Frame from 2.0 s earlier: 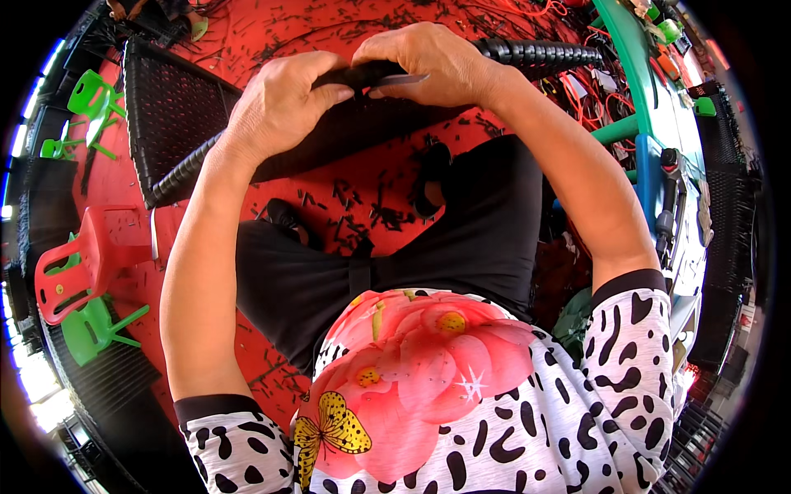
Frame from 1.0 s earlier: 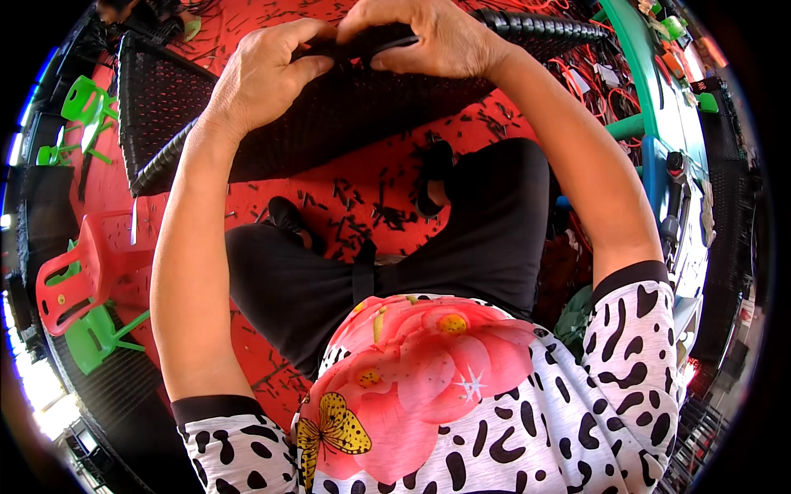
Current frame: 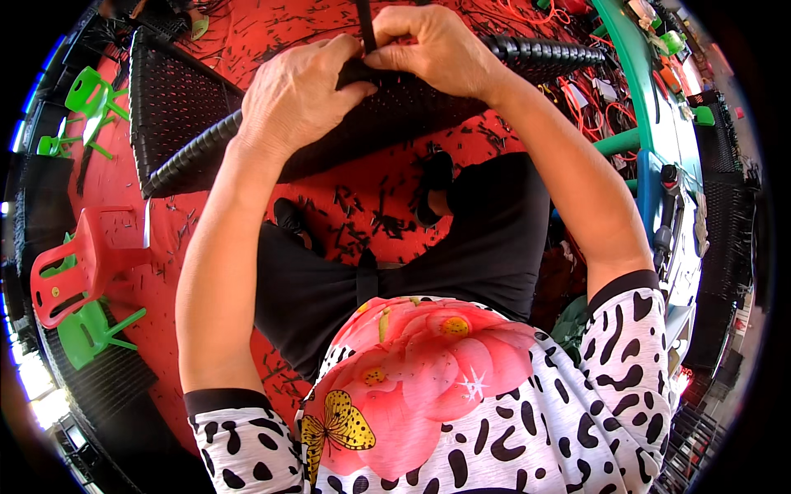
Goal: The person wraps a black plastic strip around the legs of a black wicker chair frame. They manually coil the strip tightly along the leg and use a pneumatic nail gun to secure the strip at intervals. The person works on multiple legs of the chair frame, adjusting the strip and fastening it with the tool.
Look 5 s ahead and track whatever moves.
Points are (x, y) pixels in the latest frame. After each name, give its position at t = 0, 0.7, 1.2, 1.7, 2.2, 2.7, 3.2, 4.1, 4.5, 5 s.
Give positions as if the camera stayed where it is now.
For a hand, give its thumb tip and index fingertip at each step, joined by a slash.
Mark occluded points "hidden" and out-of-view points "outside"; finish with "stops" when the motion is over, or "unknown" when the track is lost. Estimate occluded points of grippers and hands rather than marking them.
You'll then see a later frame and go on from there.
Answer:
black wicker chair frame: (352, 121) (353, 133) (355, 133) (355, 125) (359, 126) (349, 129) (358, 132) (366, 127) (366, 123) (374, 118)
black plastic strip: (367, 27) (414, 115) (417, 135) (419, 177) (432, 188) (434, 187) (420, 143) (372, 63) (363, 69) (356, 83)
left hand: (361, 85)/(350, 53) (369, 108)/(351, 88) (365, 97)/(353, 91) (368, 105)/(355, 102) (372, 118)/(358, 107) (370, 125)/(361, 111) (366, 127)/(357, 113) (373, 127)/(354, 116) (379, 135)/(358, 121) (377, 130)/(371, 95)
right hand: (374, 62)/(373, 51) (402, 113)/(409, 108) (406, 135)/(408, 124) (418, 164)/(416, 155) (424, 170)/(422, 162) (416, 175)/(419, 171) (405, 143)/(410, 138) (365, 66)/(358, 19) (375, 74)/(353, 67) (364, 75)/(350, 72)

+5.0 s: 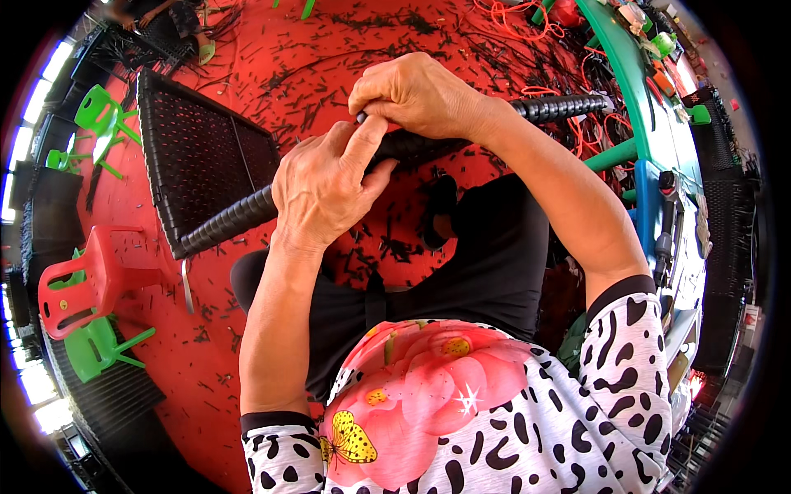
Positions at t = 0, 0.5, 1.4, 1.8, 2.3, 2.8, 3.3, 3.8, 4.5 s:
black wicker chair frame: (381, 151) (385, 146) (347, 214) (348, 212) (365, 213) (354, 210) (353, 216) (361, 224) (388, 227)
black plastic strip: (362, 119) (360, 120) (444, 317) (442, 320) (445, 318) (443, 300) (444, 290) (452, 289) (456, 232)
left hand: (384, 162)/(377, 130) (368, 166)/(371, 131) (406, 267)/(402, 246) (404, 276)/(401, 249) (397, 273)/(398, 240) (393, 260)/(399, 234) (397, 255)/(400, 230) (405, 249)/(403, 226) (402, 228)/(403, 206)
right hand: (369, 110)/(356, 108) (365, 114)/(348, 109) (431, 265)/(427, 234) (433, 269)/(428, 245) (430, 259)/(422, 242) (433, 252)/(417, 244) (438, 242)/(412, 230) (455, 260)/(451, 248) (439, 239)/(446, 228)

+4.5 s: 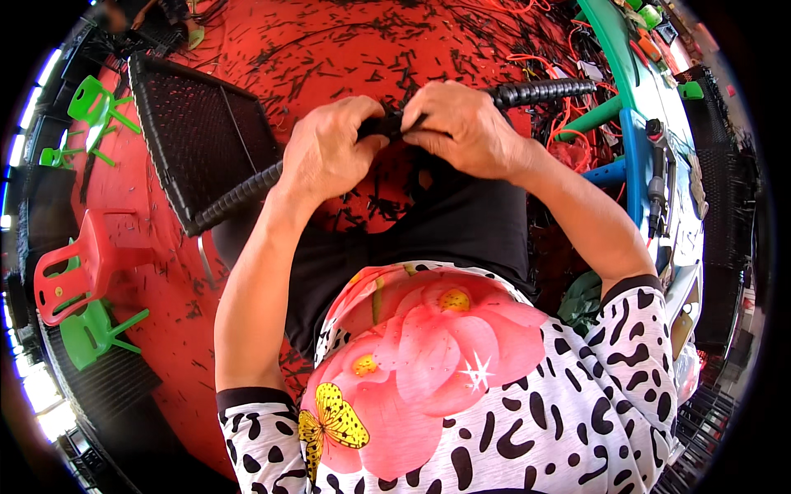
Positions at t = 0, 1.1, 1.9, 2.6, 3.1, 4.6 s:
black wicker chair frame: (358, 133) (356, 117) (375, 119) (351, 124) (357, 126) (359, 122)
black plastic strip: (425, 131) (372, 74) (428, 171) (371, 106) (369, 73) (361, 110)
left hand: (374, 140)/(374, 116) (374, 118)/(366, 97) (369, 129)/(371, 105) (379, 129)/(361, 111) (379, 126)/(365, 108) (356, 152)/(385, 124)
right hand: (409, 139)/(415, 127) (376, 97)/(382, 84) (421, 171)/(428, 164) (367, 125)/(385, 114) (372, 85)/(357, 64) (369, 102)/(349, 105)

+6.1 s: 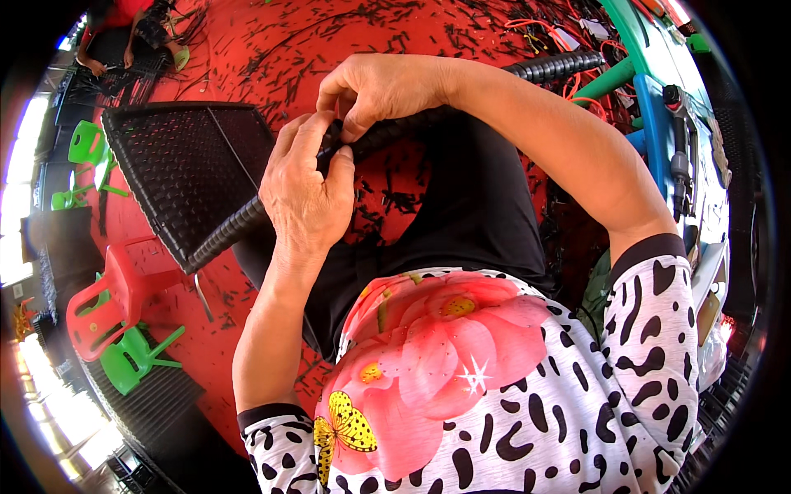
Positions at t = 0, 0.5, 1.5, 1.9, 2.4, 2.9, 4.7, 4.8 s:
black wicker chair frame: (331, 146) (334, 152) (335, 160) (330, 157) stops
left hand: (337, 151)/(326, 112) (344, 162)/(339, 123) (353, 180)/(358, 170) (353, 163)/(348, 163) (348, 166)/(342, 155) (352, 161)/(328, 134) (352, 161)/(350, 144) (356, 159)/(349, 148)
right hand: (348, 143)/(328, 128) (346, 133)/(336, 132) (352, 135)/(337, 138) (350, 132)/(330, 133) (342, 144)/(335, 139) (333, 151)/(343, 136) (345, 138)/(331, 138) (347, 137)/(332, 138)

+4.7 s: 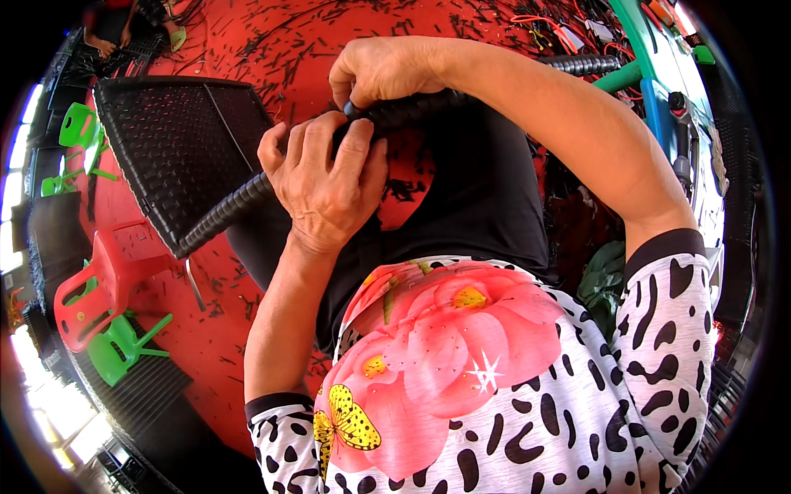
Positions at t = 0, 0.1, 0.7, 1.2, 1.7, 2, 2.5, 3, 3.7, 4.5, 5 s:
black wicker chair frame: (336, 138) (338, 137) (344, 132) (344, 136) (342, 140) (341, 141) (339, 144) (344, 142) (338, 134) (385, 101) (407, 105)
black plastic strip: (350, 111) (349, 111) (355, 113) (353, 117) (349, 118) (353, 120) (354, 120) (366, 122) hidden hidden hidden
left hand: (365, 140)/(365, 121) (369, 139)/(363, 125) (361, 142)/(362, 113) (360, 146)/(359, 122) (358, 148)/(356, 124) (359, 148)/(358, 124) (367, 142)/(359, 124) (360, 140)/(356, 113) (360, 136)/(351, 116) (384, 60)/(357, 20) (399, 42)/(376, 12)
right hand: (356, 117)/(340, 116) (358, 116)/(340, 116) (364, 112)/(344, 115) (371, 118)/(347, 118) (365, 120)/(344, 120) (371, 125)/(348, 130) (369, 123)/(350, 127) (369, 122)/(347, 128) (362, 104)/(346, 106) (435, 87)/(429, 58) (448, 74)/(438, 44)

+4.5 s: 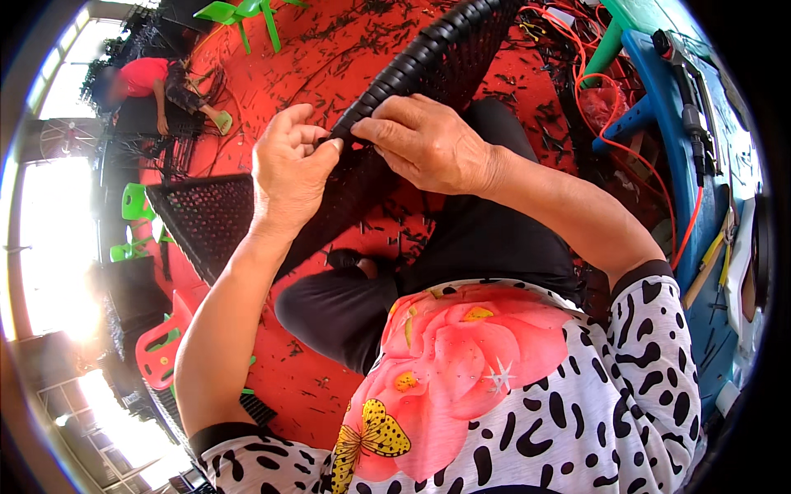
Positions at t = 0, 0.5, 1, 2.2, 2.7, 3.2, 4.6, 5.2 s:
black wicker chair frame: (346, 175) (365, 172) (362, 167) (365, 167) (356, 163) (353, 164) (360, 171) (357, 171)
left hand: (337, 142)/(313, 112) (347, 121)/(328, 97) (343, 109)/(321, 93) (331, 109)/(311, 89) (326, 115)/(311, 92) (327, 107)/(329, 97) stops
right hand: (380, 150)/(357, 135) (389, 134)/(367, 116) (379, 127)/(365, 113) (353, 121)/(364, 114) (350, 118)/(365, 112) (351, 117)/(362, 110) (355, 116)/(362, 113) (352, 110)/(357, 106)

